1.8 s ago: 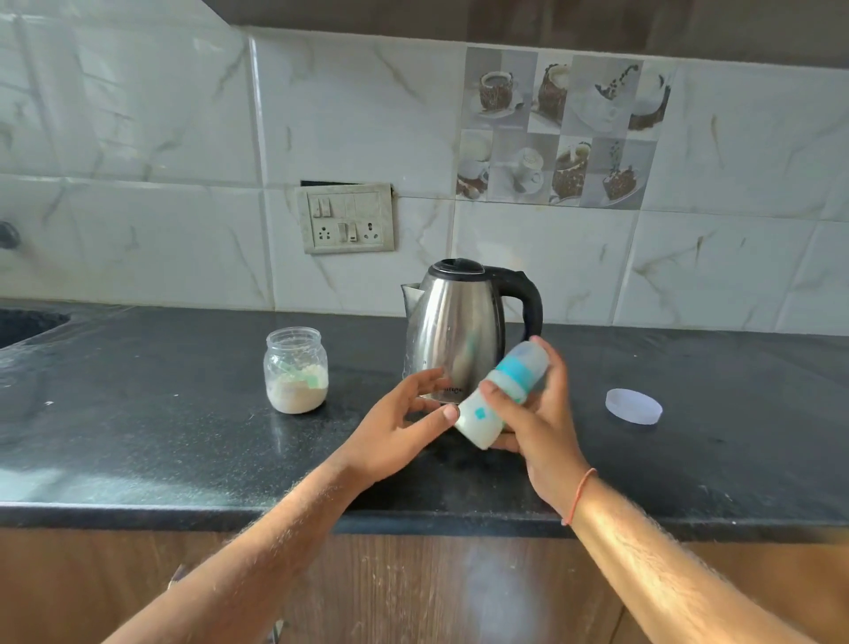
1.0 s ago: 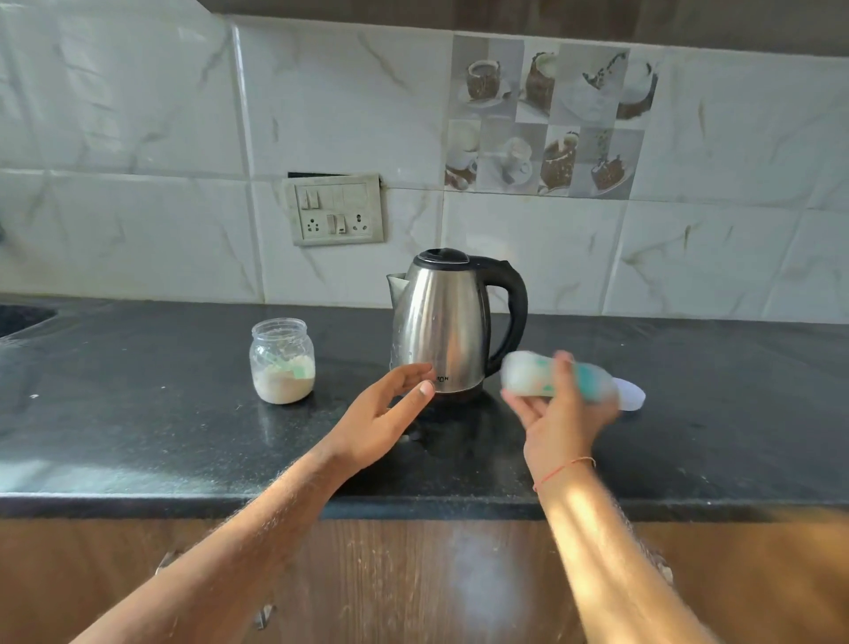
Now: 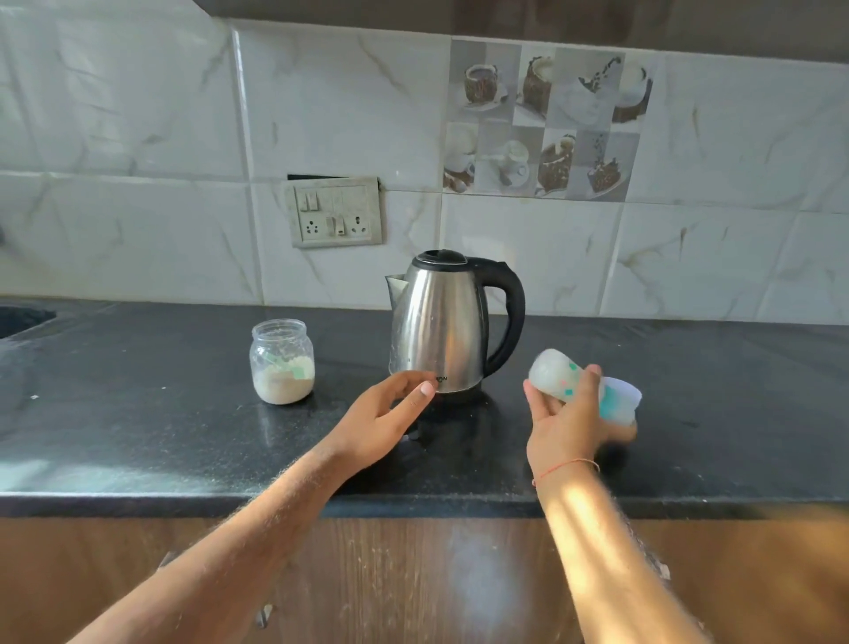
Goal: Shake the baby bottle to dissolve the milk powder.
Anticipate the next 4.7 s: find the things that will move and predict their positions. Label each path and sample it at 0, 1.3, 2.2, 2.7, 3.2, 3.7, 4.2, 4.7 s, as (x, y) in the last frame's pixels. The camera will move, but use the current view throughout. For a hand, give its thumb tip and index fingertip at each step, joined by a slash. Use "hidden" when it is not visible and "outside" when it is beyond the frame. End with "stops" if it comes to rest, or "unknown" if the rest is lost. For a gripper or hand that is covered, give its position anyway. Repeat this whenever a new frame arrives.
baby bottle with teal collar: (582, 388) (566, 384) (491, 382) (496, 380) (488, 383) (492, 381) (475, 384) (461, 381)
left hand: (429, 384)/(436, 377) (429, 383)/(436, 379) (433, 380)/(437, 376) (430, 383)/(439, 377) (431, 383)/(438, 380) (434, 390)/(437, 379) (453, 420)/(438, 384) (445, 413)/(439, 407)
right hand: (562, 359)/(584, 377) (549, 356)/(570, 374) (507, 352)/(532, 353) (510, 350)/(533, 353) (499, 354)/(527, 350) (505, 354)/(528, 353) (461, 366)/(498, 342) (459, 362)/(496, 332)

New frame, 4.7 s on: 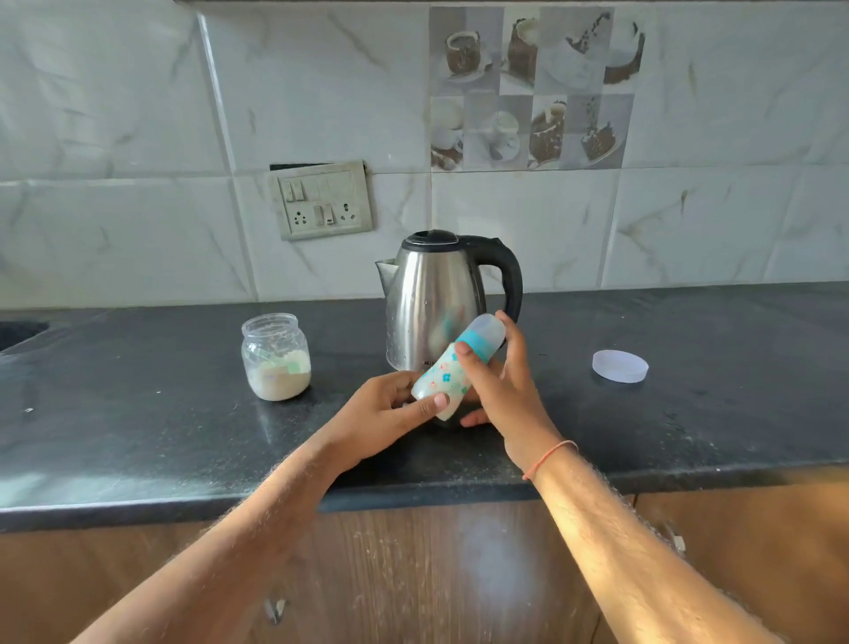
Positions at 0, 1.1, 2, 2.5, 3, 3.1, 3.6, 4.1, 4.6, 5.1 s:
baby bottle with teal collar: (459, 365) (561, 357) (570, 359) (548, 353) (503, 363) (580, 362) (542, 352) (494, 364) (500, 364) (540, 353)
left hand: (444, 399)/(439, 393) (424, 369)/(436, 363) (421, 368)/(421, 346) (421, 366)/(423, 347) (423, 365)/(429, 355) stops
right hand: (456, 345)/(493, 312) (554, 335)/(577, 347) (557, 333)/(583, 349) (549, 333)/(572, 346) (500, 339)/(535, 329) (568, 336)/(593, 356) (541, 332)/(575, 340) (498, 338)/(532, 329) (504, 339)/(537, 332) (535, 331)/(572, 335)

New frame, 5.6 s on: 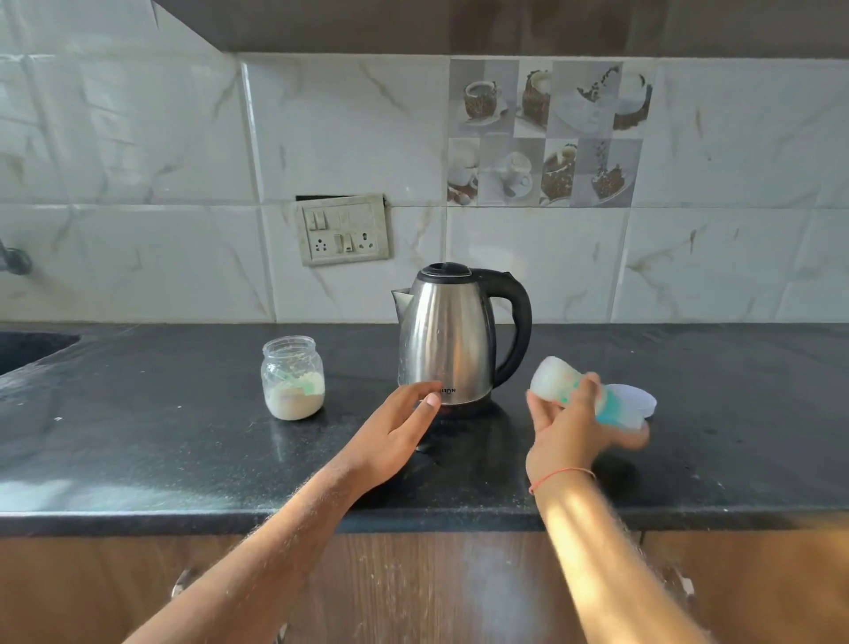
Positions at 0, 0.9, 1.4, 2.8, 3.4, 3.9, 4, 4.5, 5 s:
baby bottle with teal collar: (585, 396) (503, 397) (563, 388) (484, 396) (465, 397) (535, 382) (573, 389) (556, 382) (507, 391)
left hand: (435, 392)/(442, 385) (437, 397)/(444, 386) (435, 398)/(444, 386) (472, 449)/(457, 411) (454, 433)/(458, 439) (463, 435)/(442, 377) (464, 434)/(441, 375) (468, 437)/(442, 377) (470, 441)/(443, 381)
right hand: (567, 366)/(598, 386) (511, 369)/(546, 361) (553, 366)/(583, 376) (472, 382)/(513, 348) (456, 397)/(496, 342) (523, 368)/(568, 361) (554, 367)/(593, 378) (547, 365)/(587, 374) (503, 369)/(542, 357)

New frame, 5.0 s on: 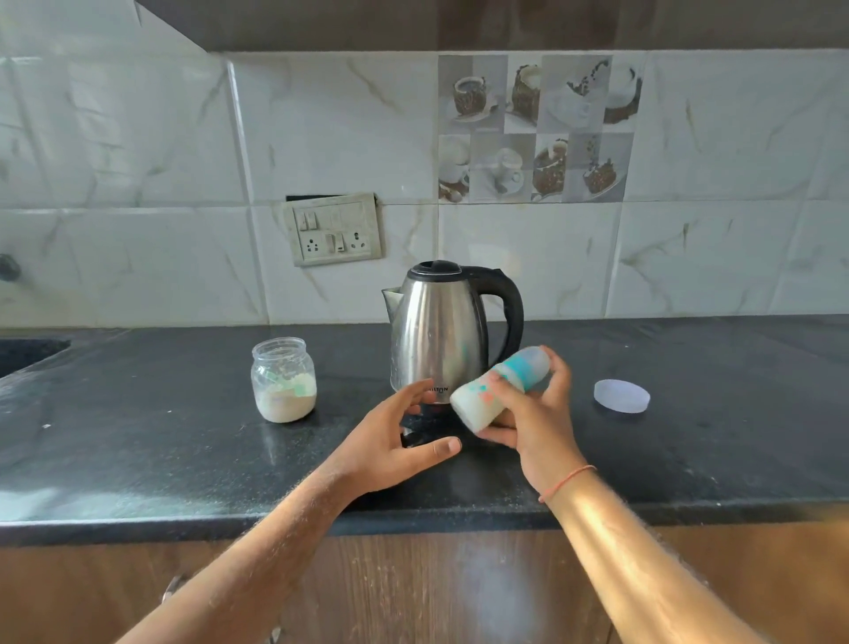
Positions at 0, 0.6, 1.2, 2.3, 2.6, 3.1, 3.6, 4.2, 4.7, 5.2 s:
baby bottle with teal collar: (500, 388) (529, 380) (556, 381) (565, 385) (559, 385) (570, 387) (553, 384) (451, 401) stops
left hand: (461, 440)/(435, 379) (459, 437)/(435, 374) (458, 433)/(429, 369) (458, 435)/(430, 370) (458, 437)/(429, 370) (458, 437)/(428, 370) (458, 440)/(428, 370) (458, 441)/(452, 428) (435, 405)/(450, 416) (450, 431)/(443, 423)
right hand: (495, 366)/(534, 353) (521, 364)/(563, 362) (540, 365)/(579, 375) (542, 362)/(577, 375) (538, 358)/(580, 368) (541, 362)/(581, 375) (539, 364)/(582, 374) (425, 401)/(490, 328) (444, 402)/(465, 356) (440, 392)/(465, 358)

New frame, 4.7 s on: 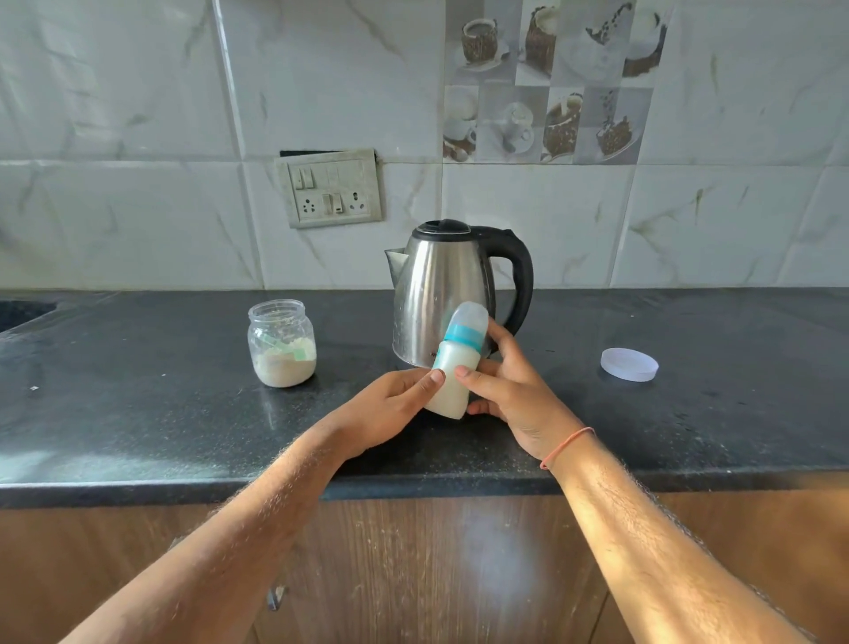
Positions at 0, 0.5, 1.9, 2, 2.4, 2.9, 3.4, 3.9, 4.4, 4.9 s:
baby bottle with teal collar: (456, 361) (460, 364) (582, 359) (493, 365) (554, 348) (508, 356) (491, 368) (512, 358) (555, 350) (585, 356)
left hand: (442, 372)/(456, 382) (457, 397)/(449, 389) (441, 368)/(440, 351) (442, 369)/(440, 349) stops
right hand: (451, 369)/(472, 322) (447, 358)/(473, 323) (562, 333)/(601, 346) (498, 343)/(537, 318) (547, 330)/(593, 332) (512, 331)/(549, 320) (510, 336)/(539, 322) (527, 332)/(555, 329) (547, 325)/(581, 331) (561, 329)/(600, 338)

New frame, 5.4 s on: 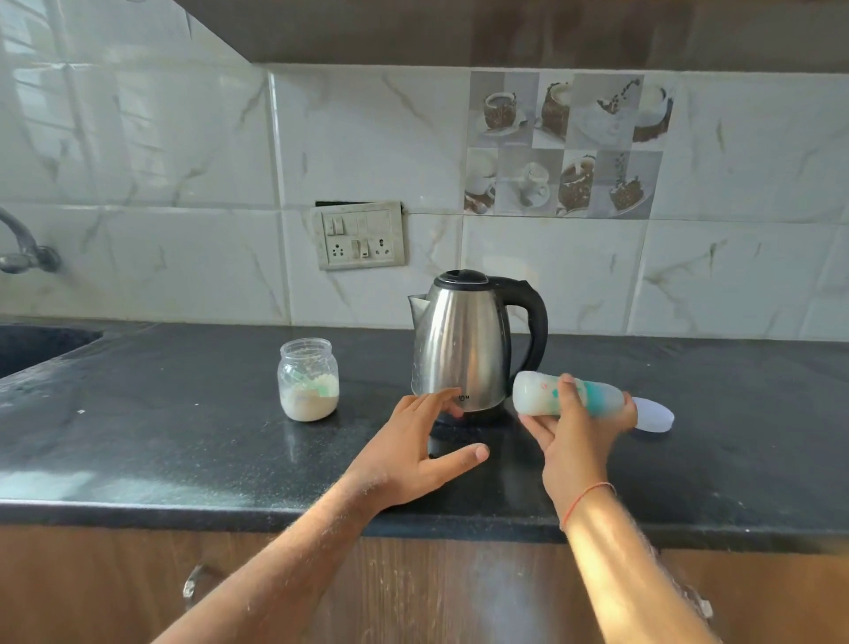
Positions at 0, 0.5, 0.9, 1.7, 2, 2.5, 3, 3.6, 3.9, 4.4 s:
baby bottle with teal collar: (568, 397) (491, 409) (480, 395) (491, 396) (505, 404) (512, 403) (508, 405) (472, 409) (524, 408) (590, 386)
left hand: (483, 445)/(461, 389) (481, 462)/(466, 414) (448, 402)/(465, 417) (449, 398)/(459, 384) (466, 422)/(464, 387) (461, 420)/(459, 400) (467, 423)/(461, 398) (432, 398)/(447, 392) (421, 393)/(439, 399) (421, 391)/(441, 399)
right hand: (549, 379)/(593, 375) (467, 397)/(521, 356) (483, 404)/(509, 360) (483, 393)/(525, 353) (508, 389)/(542, 365) (527, 380)/(562, 368) (497, 397)/(547, 348) (439, 443)/(487, 380) (502, 436)/(542, 396) (576, 416)/(598, 387)

